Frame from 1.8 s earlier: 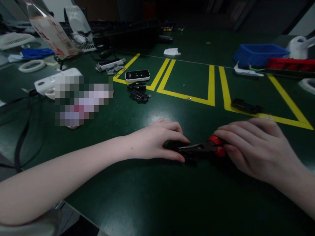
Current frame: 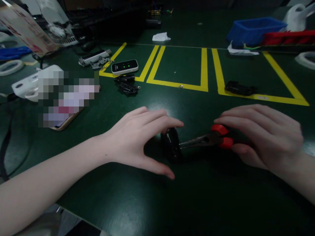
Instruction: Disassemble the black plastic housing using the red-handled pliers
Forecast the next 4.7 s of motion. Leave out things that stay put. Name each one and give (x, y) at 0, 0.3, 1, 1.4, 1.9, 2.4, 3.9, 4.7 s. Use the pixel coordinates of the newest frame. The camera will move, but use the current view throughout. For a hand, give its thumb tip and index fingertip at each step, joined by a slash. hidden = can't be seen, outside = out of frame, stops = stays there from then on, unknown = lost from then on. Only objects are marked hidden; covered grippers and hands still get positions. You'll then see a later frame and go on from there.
red-handled needle-nose pliers: (217, 138) (216, 137) (214, 134) (209, 138) (205, 141) (206, 140) (200, 145) (203, 146)
black plastic housing: (171, 144) (172, 147) (171, 146) (165, 147) (163, 145) (165, 141) (163, 146) (164, 145)
left hand: (178, 179)/(182, 126) (180, 160)/(186, 123) (171, 160)/(186, 127) (165, 163)/(187, 134) (171, 165)/(187, 133) (169, 161)/(185, 125) (168, 166)/(176, 140) (169, 171)/(175, 142)
right hand: (226, 147)/(216, 123) (224, 141)/(215, 122) (226, 132)/(213, 122) (220, 131)/(208, 126) (214, 135)/(204, 129) (211, 140)/(207, 127) (206, 146)/(198, 138) (217, 144)/(201, 134)

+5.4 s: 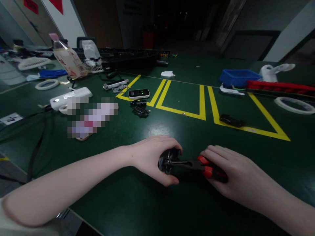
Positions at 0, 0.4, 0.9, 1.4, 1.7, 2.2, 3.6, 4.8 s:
red-handled needle-nose pliers: (201, 166) (201, 165) (199, 165) (200, 166) (202, 165) (202, 166) (204, 163) (208, 161)
black plastic housing: (169, 161) (168, 160) (167, 160) (168, 161) (168, 159) (169, 159) (169, 154) (171, 153)
left hand: (176, 186)/(181, 157) (175, 184)/(179, 158) (173, 182)/(181, 157) (174, 185)/(180, 159) (175, 181)/(179, 159) (177, 181)/(181, 152) (178, 177)/(187, 147) (179, 168)/(190, 149)
right hand: (209, 169)/(200, 160) (212, 168)/(200, 159) (207, 169)/(200, 159) (206, 170)/(200, 162) (209, 168)/(202, 159) (209, 168)/(199, 158) (208, 167)/(201, 157) (211, 167)/(206, 156)

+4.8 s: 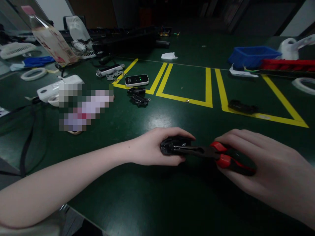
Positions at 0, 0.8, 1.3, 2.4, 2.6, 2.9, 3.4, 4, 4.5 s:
red-handled needle-nose pliers: (217, 153) (224, 155) (222, 156) (218, 160) (217, 159) (216, 158) (217, 157) (217, 153) (215, 157)
black plastic housing: (175, 146) (174, 150) (174, 151) (175, 158) (175, 158) (176, 156) stops
left hand: (184, 162)/(197, 141) (188, 174)/(201, 148) (188, 173)/(201, 150) (194, 186)/(193, 166) (192, 186)/(194, 165) (195, 183)/(196, 162) (190, 180)/(196, 161) (194, 182)/(198, 159) (194, 181)/(199, 159)
right hand: (220, 159)/(215, 147) (224, 161)/(221, 146) (222, 160)/(217, 147) (220, 162)/(215, 154) (219, 162)/(212, 152) (218, 161)/(213, 151) (221, 160)/(214, 147) (216, 165)/(213, 138) (217, 169)/(216, 143)

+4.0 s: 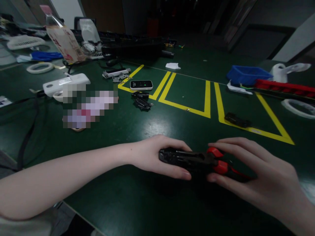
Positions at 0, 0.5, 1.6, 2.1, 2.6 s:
red-handled needle-nose pliers: (213, 160) (210, 163) (219, 161) (213, 164) (213, 164)
right hand: (211, 172)/(209, 146) (212, 175)/(212, 151) (234, 156)/(218, 150) (226, 157)/(215, 151) (226, 157)/(213, 153)

